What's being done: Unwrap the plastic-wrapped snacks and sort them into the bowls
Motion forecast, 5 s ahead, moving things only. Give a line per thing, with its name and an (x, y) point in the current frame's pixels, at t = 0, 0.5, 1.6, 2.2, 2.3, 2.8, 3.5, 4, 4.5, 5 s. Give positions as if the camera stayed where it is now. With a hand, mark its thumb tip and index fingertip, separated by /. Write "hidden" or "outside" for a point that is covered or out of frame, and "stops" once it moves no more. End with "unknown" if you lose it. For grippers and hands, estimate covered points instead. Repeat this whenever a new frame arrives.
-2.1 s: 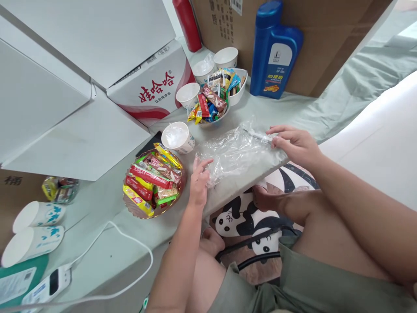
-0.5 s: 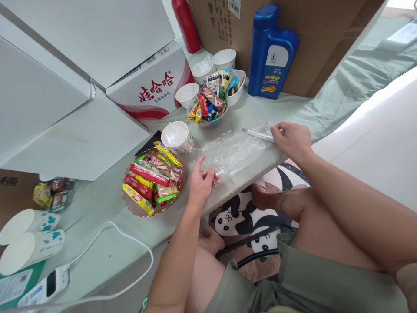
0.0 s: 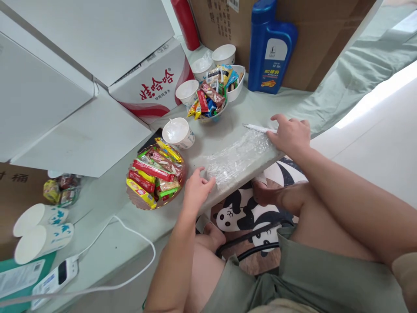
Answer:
clear plastic wrap sheet: (237, 159) (246, 158) (272, 180) (232, 154) (231, 154) (238, 165) (229, 159) (230, 158) (235, 164) (237, 166)
left hand: (214, 180)/(208, 169) (212, 182)/(208, 180) (195, 168)/(214, 164) (223, 159)/(224, 155) (220, 160)/(221, 155) (214, 162)/(217, 166) (222, 166)/(216, 154) (224, 165)/(220, 160) (211, 162)/(213, 163) (225, 169)/(225, 158)
right hand: (268, 132)/(270, 122) (288, 126)/(272, 133) unknown

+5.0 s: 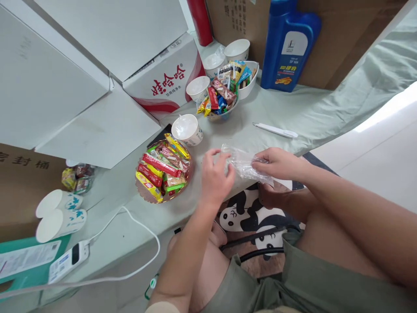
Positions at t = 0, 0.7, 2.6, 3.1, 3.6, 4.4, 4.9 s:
clear plastic wrap sheet: (245, 165) (243, 153) hidden hidden hidden hidden hidden
clear plastic wrap sheet: (83, 185) (83, 185) (83, 185) (83, 185) (83, 185) (97, 192) (106, 197)
bunch of green and brown snack packets: (83, 185) (83, 185) (83, 185) (83, 185) (83, 185) (97, 192) (106, 197)
plastic-wrapped dark red snack bundle: (83, 171) (83, 171) (83, 171) (83, 171) (88, 175) (96, 181) (97, 186)
plastic-wrapped yellow snack bundle: (69, 178) (69, 178) (69, 178) (69, 178) (69, 178) (69, 178) (83, 192)
left hand: (232, 167)/(232, 157) (229, 170)/(229, 168) (144, 174)/(179, 148) (80, 229)/(83, 221) (95, 218)/(96, 214) (88, 220)/(88, 218) (82, 223)/(85, 220)
right hand: (251, 168)/(262, 173) (242, 145)/(246, 144) (183, 171)/(150, 161) (88, 213)/(101, 212) (77, 191)/(82, 182) (81, 198)/(86, 186) (88, 200)/(80, 187)

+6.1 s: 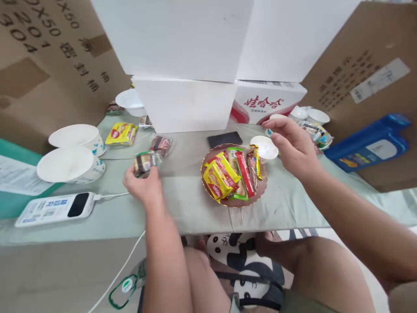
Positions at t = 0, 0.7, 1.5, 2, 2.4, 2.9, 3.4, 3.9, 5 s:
clear plastic wrap sheet: (147, 163) (303, 190) (293, 181) (289, 179) (292, 184) (305, 192) (295, 187) (296, 190) (326, 188)
bunch of green and brown snack packets: (147, 163) (308, 192) (296, 182) (292, 180) (297, 186) (295, 185) (298, 187) (302, 189) (321, 196)
white pen-shaped craft knife: hidden (330, 189) (310, 185) (319, 188) (324, 190) stops
left hand: (155, 165)/(140, 162) (326, 198)/(300, 182) (301, 179)/(289, 173) (297, 180)/(284, 174) (298, 179)/(293, 178) (294, 193)/(295, 180) (296, 189)/(294, 188) (296, 180)/(291, 180) (319, 199)/(320, 191)
right hand: (272, 135)/(266, 130) (330, 191)/(328, 186) (313, 188)/(312, 202) (323, 191)/(314, 190) (306, 191)/(296, 186) (339, 195)/(328, 192) (313, 196)/(305, 195) (318, 199)/(309, 197) (334, 186)/(323, 177)

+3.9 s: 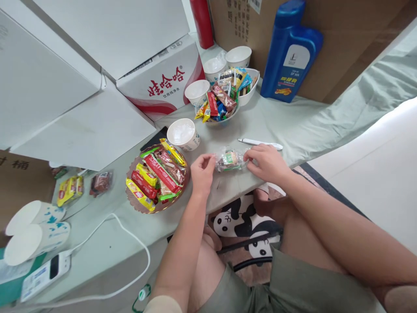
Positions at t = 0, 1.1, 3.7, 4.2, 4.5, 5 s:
clear plastic wrap sheet: (231, 160) (255, 143) (231, 151) (231, 151) (231, 151) (247, 155)
bunch of green and brown snack packets: (230, 159) (246, 157) (165, 202) (161, 200) stops
left hand: (215, 155)/(215, 157) (242, 162)/(242, 154) unknown
right hand: (250, 160)/(245, 161) (252, 141)/(244, 135) (165, 207)/(152, 197) (165, 198)/(155, 187) (230, 164)/(227, 144) (249, 157)/(246, 137)

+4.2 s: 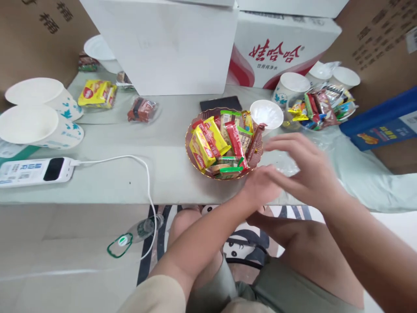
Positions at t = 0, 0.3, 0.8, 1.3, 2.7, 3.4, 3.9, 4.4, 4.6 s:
clear plastic wrap sheet: (287, 161) (287, 161) (304, 170) (287, 169) (285, 188) (297, 186) (285, 182) (282, 182) (283, 178)
left hand: (285, 173)/(283, 176) (277, 180)/(278, 183) (301, 174)/(295, 160) (272, 167)/(278, 158) (291, 223)/(286, 207) (291, 208)/(274, 189) (267, 188)/(259, 188) (269, 184)/(259, 189) (269, 185)/(258, 188)
right hand: (260, 167)/(257, 150) (306, 171)/(317, 152) (326, 175)/(335, 155) (325, 182)/(320, 165) (332, 195)/(324, 196) (335, 186)/(337, 190) (332, 186)/(333, 193) (324, 184)/(324, 194) (328, 185)/(332, 185)

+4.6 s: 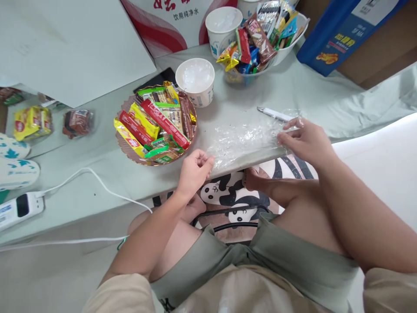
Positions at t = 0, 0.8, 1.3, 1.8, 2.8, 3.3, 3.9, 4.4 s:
clear plastic wrap sheet: (244, 143) (259, 145) (242, 158) (271, 164) (235, 147) (243, 153) (248, 159) (242, 159)
left hand: (215, 157)/(206, 164) (228, 143)/(222, 145) (218, 151)/(218, 136) (212, 141)/(217, 135) (234, 149)/(228, 145) (230, 151)/(224, 138) (220, 142)/(223, 144) (225, 153)/(219, 142)
right hand: (279, 135)/(283, 134) (306, 133)/(306, 125) (243, 175)/(234, 163) (277, 147)/(261, 143) (245, 145)/(243, 144) (254, 144)/(246, 139) (268, 141)/(260, 145) (254, 140)/(254, 123)

